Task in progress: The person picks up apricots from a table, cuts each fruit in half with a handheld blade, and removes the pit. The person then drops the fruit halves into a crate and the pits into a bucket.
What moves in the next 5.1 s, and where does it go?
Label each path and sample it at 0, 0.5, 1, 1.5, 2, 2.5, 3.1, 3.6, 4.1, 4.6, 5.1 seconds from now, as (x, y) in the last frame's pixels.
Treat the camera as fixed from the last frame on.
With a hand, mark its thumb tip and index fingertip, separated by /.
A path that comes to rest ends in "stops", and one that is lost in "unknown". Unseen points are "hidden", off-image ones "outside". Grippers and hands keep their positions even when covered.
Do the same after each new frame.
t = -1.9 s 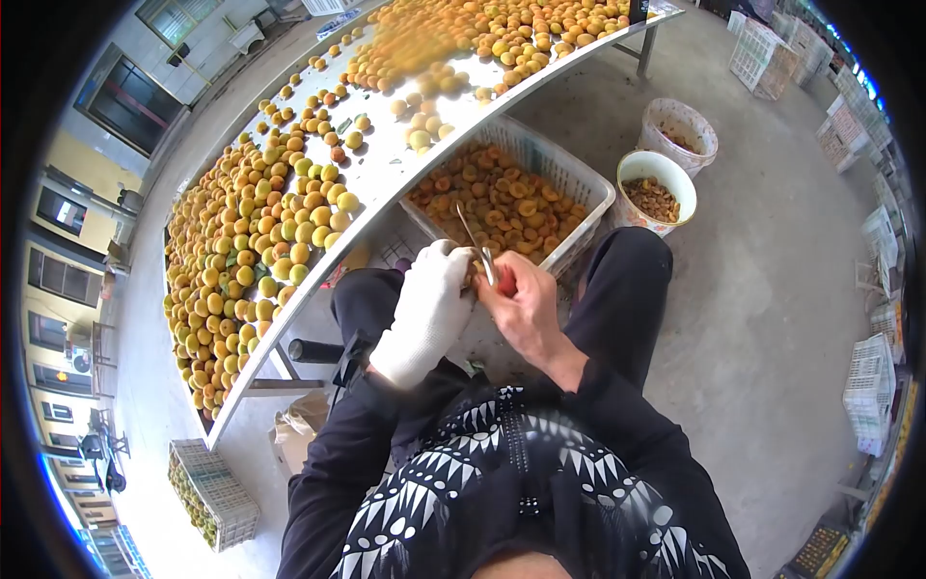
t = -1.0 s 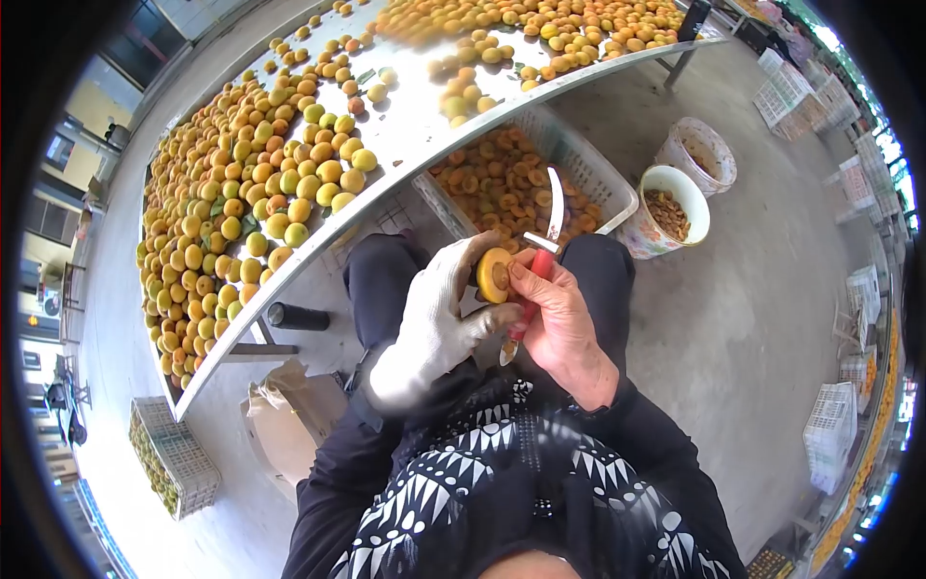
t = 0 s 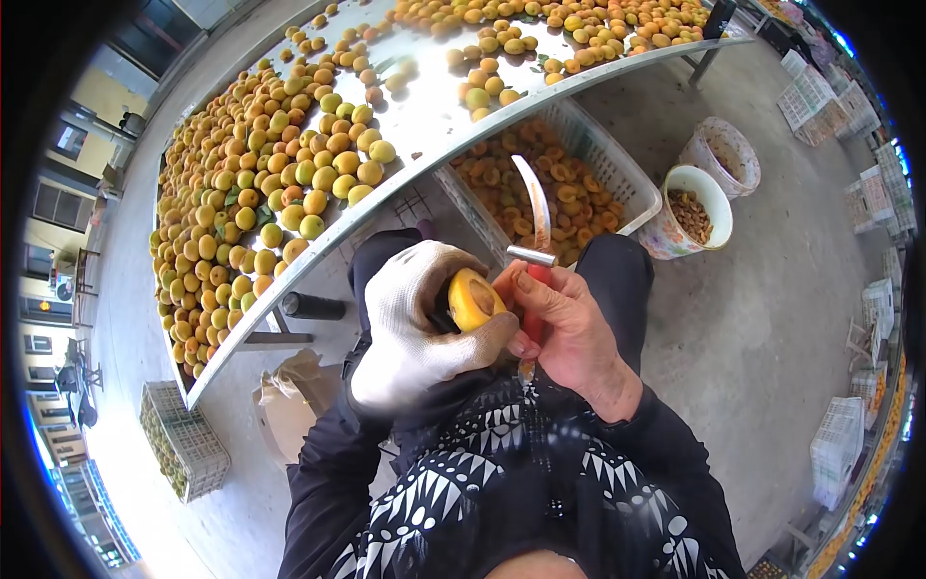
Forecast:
red-handled curved knife: (535, 266) (562, 236) (669, 146) (669, 190) (647, 171) (629, 171) (608, 168) (511, 237) (579, 277) (690, 243) (737, 273)
halved orange apricot: (475, 301) (490, 246) (491, 205) (519, 206) (510, 215) (505, 223) (497, 222) (501, 207) (548, 261) (597, 266) hidden
brown apricot pit: (482, 297) (485, 246) (488, 203) (515, 208) (504, 219) (499, 223) (494, 224) (552, 226) (604, 230) (648, 235) (701, 255)
left hand: (498, 326)/(476, 276) (471, 223)/(495, 219) (449, 170)/(508, 174) (484, 185)/(530, 173) (480, 193)/(510, 183) (505, 213)/(502, 196) (469, 185)/(497, 192) (487, 189)/(509, 189) (536, 228)/(563, 247) (602, 236)/(605, 252) (584, 205)/(585, 207)
right hand: (518, 275)/(505, 291) (530, 241)/(532, 254) (653, 119)/(643, 187) (652, 147)/(612, 195) (639, 124)/(605, 203) (617, 131)/(599, 202) (592, 133)/(581, 203) (507, 245)/(504, 210) (565, 273)/(575, 256) (659, 231)/(659, 232) (712, 252)/(711, 247)

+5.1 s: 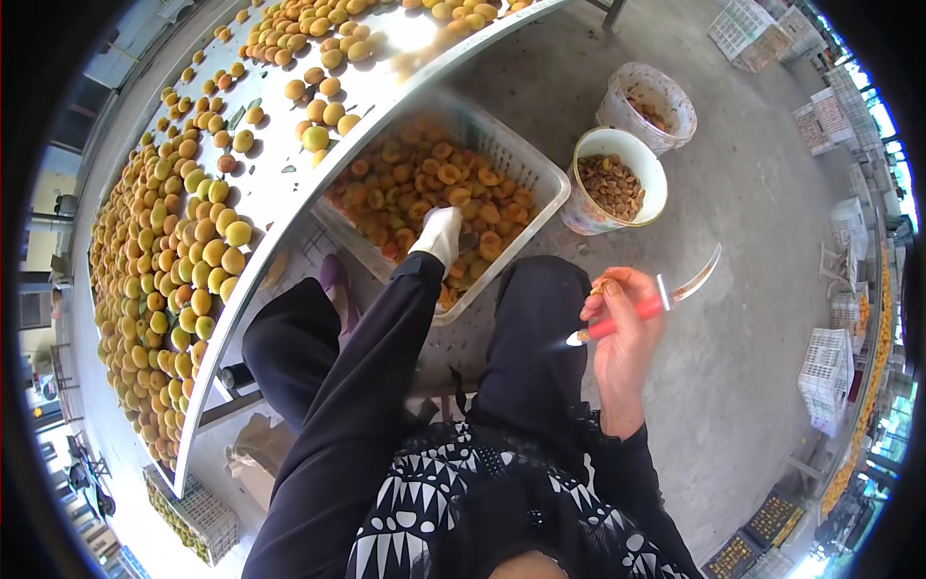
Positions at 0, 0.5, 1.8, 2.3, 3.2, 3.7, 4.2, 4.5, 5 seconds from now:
red-handled curved knife: (654, 303) (677, 170) (345, 346) (225, 379) (270, 429) (277, 431) (298, 450) stops
whole yellow-green apricot: hidden hidden hidden (150, 380) (277, 470) (265, 454) (216, 465) (202, 467) (210, 452)
left hand: (469, 218)/(471, 219) (384, 304)/(389, 296) (160, 331)/(146, 322) (168, 392)/(133, 364) (298, 525)/(255, 432) (300, 496)/(247, 419) (227, 509)/(210, 417) (217, 510)/(192, 421) (236, 484)/(192, 419)
right hand: (614, 280)/(614, 271) (661, 161)/(662, 159) (335, 358)/(341, 354) (216, 399)/(228, 381) (264, 449)/(275, 429) (268, 452)/(280, 430) (291, 475)/(299, 445) (300, 483)/(299, 456) (294, 469)/(303, 453)

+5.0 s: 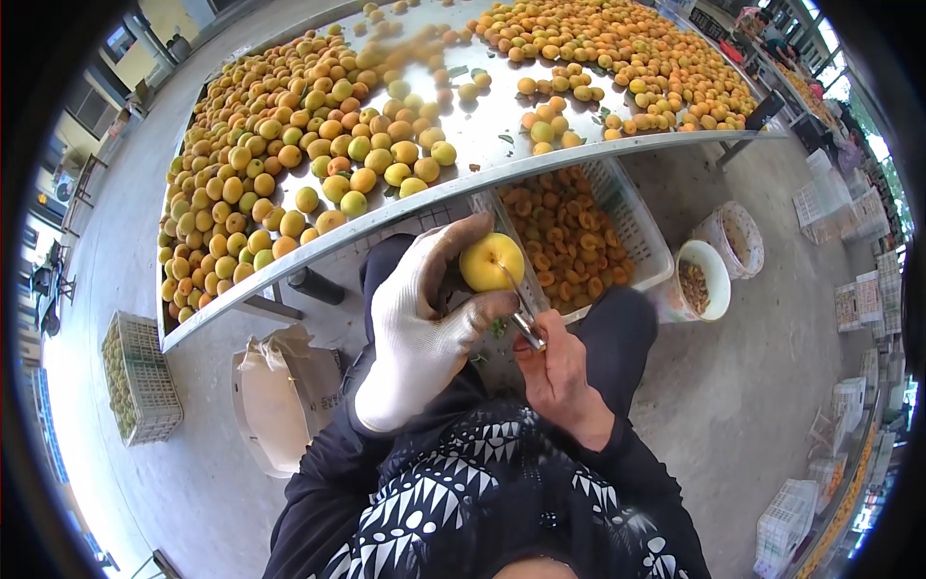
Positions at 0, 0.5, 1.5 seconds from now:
red-handled curved knife: (528, 329) (506, 307) (510, 291)
whole yellow-green apricot: (491, 263) (481, 260) (493, 242)
left hand: (519, 303)/(479, 227) (486, 257)/(476, 231) (473, 214)/(499, 230)
right hand: (511, 340)/(524, 330) (493, 322)/(509, 315) (498, 297)/(514, 303)

